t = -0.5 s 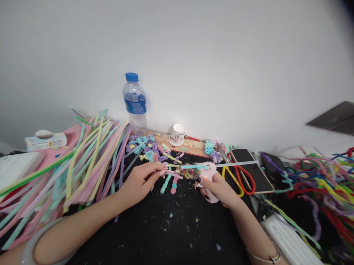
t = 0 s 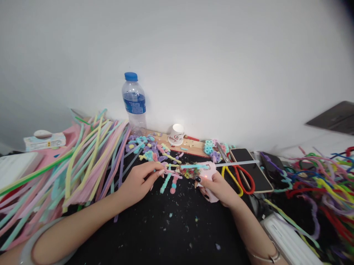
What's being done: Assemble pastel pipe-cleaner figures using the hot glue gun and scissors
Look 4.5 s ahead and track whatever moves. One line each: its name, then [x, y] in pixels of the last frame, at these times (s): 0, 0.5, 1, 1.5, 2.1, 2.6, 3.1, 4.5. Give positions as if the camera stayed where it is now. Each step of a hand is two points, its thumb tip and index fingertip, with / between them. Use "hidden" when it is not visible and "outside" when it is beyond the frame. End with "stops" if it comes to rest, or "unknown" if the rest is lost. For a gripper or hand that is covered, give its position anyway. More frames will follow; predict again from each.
pink hot glue gun: [205, 174] [206, 174] [207, 173] [204, 175] [208, 176] [206, 179] [205, 182] [203, 182]
short pink pipe-cleaner piece: [173, 174] [173, 174] [172, 173] [173, 174] [171, 180] [170, 184] [171, 188] [170, 191]
left hand: [161, 170]/[164, 175] [161, 171]/[164, 174] [159, 170]/[163, 172] [164, 170]/[166, 175] [165, 174]/[166, 181] [166, 177]/[166, 184] [167, 179]/[168, 187] [168, 181]/[168, 191]
right hand: [197, 178]/[201, 184] [198, 178]/[200, 185] [198, 175]/[202, 183] [196, 178]/[195, 182] [206, 182]/[199, 185] [204, 188]/[197, 183] [202, 193]/[194, 181] [198, 194]/[192, 183]

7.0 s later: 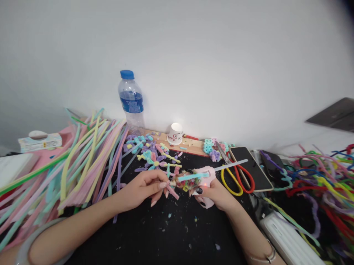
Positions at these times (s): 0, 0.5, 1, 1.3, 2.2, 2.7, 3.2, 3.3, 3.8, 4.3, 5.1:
pink hot glue gun: [203, 180] [204, 180] [203, 180] [206, 179] [203, 181] [203, 181] [224, 161] [224, 158] [205, 160] stops
short pink pipe-cleaner piece: [171, 191] [171, 189] [171, 189] [171, 191] [168, 189] [168, 186] [168, 180] [168, 177] [170, 177] [174, 181] [175, 184]
left hand: [168, 183]/[168, 191] [167, 181]/[167, 188] [167, 182]/[167, 190] [167, 183]/[168, 191] [165, 180]/[165, 188] [163, 178]/[164, 186] [162, 172]/[163, 178] [162, 171]/[163, 177] [162, 172]/[164, 178] [163, 179]/[166, 182] [165, 185]/[172, 188]
right hand: [194, 190]/[189, 177] [194, 189]/[190, 177] [194, 189]/[190, 177] [195, 188]/[191, 178] [196, 193]/[190, 182] [198, 193]/[191, 181] [216, 167]/[208, 169] [213, 163]/[211, 162] [212, 170]/[211, 155] [179, 186]/[176, 184] [180, 185]/[176, 186]

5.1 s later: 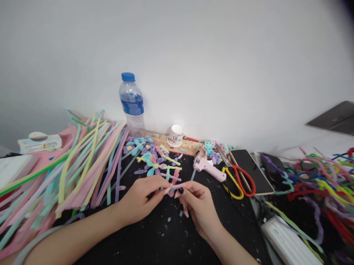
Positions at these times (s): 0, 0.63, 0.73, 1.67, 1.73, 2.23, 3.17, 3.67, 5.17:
short pink pipe-cleaner piece: [175, 187] [174, 188] [174, 188] [177, 192] [177, 190] [176, 189] [177, 191] [177, 191] [179, 194]
left hand: [165, 188]/[171, 191] [165, 187]/[171, 189] [165, 187]/[171, 190] [166, 196]/[170, 200] [167, 194]/[171, 196] [169, 192]/[172, 191] [170, 194]/[174, 193] [168, 192]/[174, 191] [167, 199]/[175, 201]
right hand: [179, 188]/[176, 189] [180, 190]/[179, 192] [179, 191]/[179, 192] [177, 196]/[181, 198] [179, 193]/[182, 194] [180, 190]/[182, 195] [179, 192]/[181, 197] [180, 193]/[182, 195] [180, 200]/[182, 200]

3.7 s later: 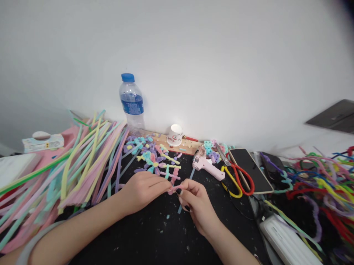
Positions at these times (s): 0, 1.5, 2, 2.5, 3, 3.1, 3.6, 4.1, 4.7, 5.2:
left hand: [167, 189]/[173, 189] [166, 196]/[173, 198] [169, 179]/[167, 196] [171, 183]/[164, 198] [170, 187]/[160, 200] [169, 184]/[163, 200] [170, 181]/[165, 198] [174, 186]/[165, 200] [172, 184]/[166, 199] [172, 182]/[166, 198]
right hand: [178, 191]/[181, 193] [179, 198]/[180, 197] [178, 190]/[178, 193] [176, 196]/[176, 201] [176, 198]/[176, 206] [176, 196]/[176, 204] [174, 197]/[177, 200] [174, 200]/[178, 203] [174, 196]/[179, 200] [173, 197]/[177, 201]

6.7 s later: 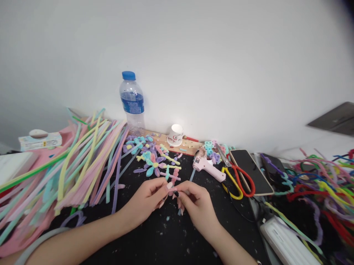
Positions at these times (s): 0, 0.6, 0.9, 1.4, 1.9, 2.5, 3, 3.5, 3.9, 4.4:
short pink pipe-cleaner piece: [173, 190] [173, 191] [173, 192] [173, 190] [173, 191] [174, 192] [172, 194] [172, 196] [171, 200] [172, 194]
left hand: [171, 184]/[163, 199] [174, 183]/[167, 198] [175, 186]/[164, 198] [171, 183]/[168, 196] [169, 186]/[164, 200] [174, 189]/[164, 203] [174, 186]/[165, 202] [171, 189]/[165, 203] [168, 196]/[168, 207] [172, 188]/[170, 203]
right hand: [177, 192]/[171, 192] [176, 192]/[174, 195] [176, 194]/[174, 199] [178, 193]/[174, 199] [177, 195]/[175, 200] [177, 195]/[173, 202] [175, 199]/[173, 206] [173, 198]/[175, 203] [174, 201]/[176, 207] [176, 195]/[177, 201]

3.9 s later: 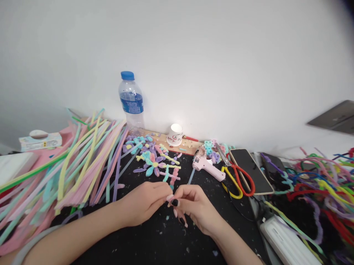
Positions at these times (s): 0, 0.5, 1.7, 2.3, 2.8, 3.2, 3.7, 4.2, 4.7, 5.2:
short pink pipe-cleaner piece: [170, 199] [171, 193] [172, 192] [172, 193] [171, 195] [177, 187] [168, 198] stops
left hand: [167, 196]/[168, 207] [171, 187]/[169, 202] [171, 189]/[166, 203] [170, 188]/[164, 201] [172, 191]/[163, 204] [164, 177]/[163, 186] [163, 178]/[164, 181] [165, 198]/[169, 201] stops
right hand: [173, 200]/[175, 206] [175, 194]/[176, 200] [175, 191]/[175, 198] [174, 193]/[172, 198] [174, 193]/[176, 201] [181, 189]/[182, 197] [178, 197]/[171, 198] [186, 185]/[184, 190] stops

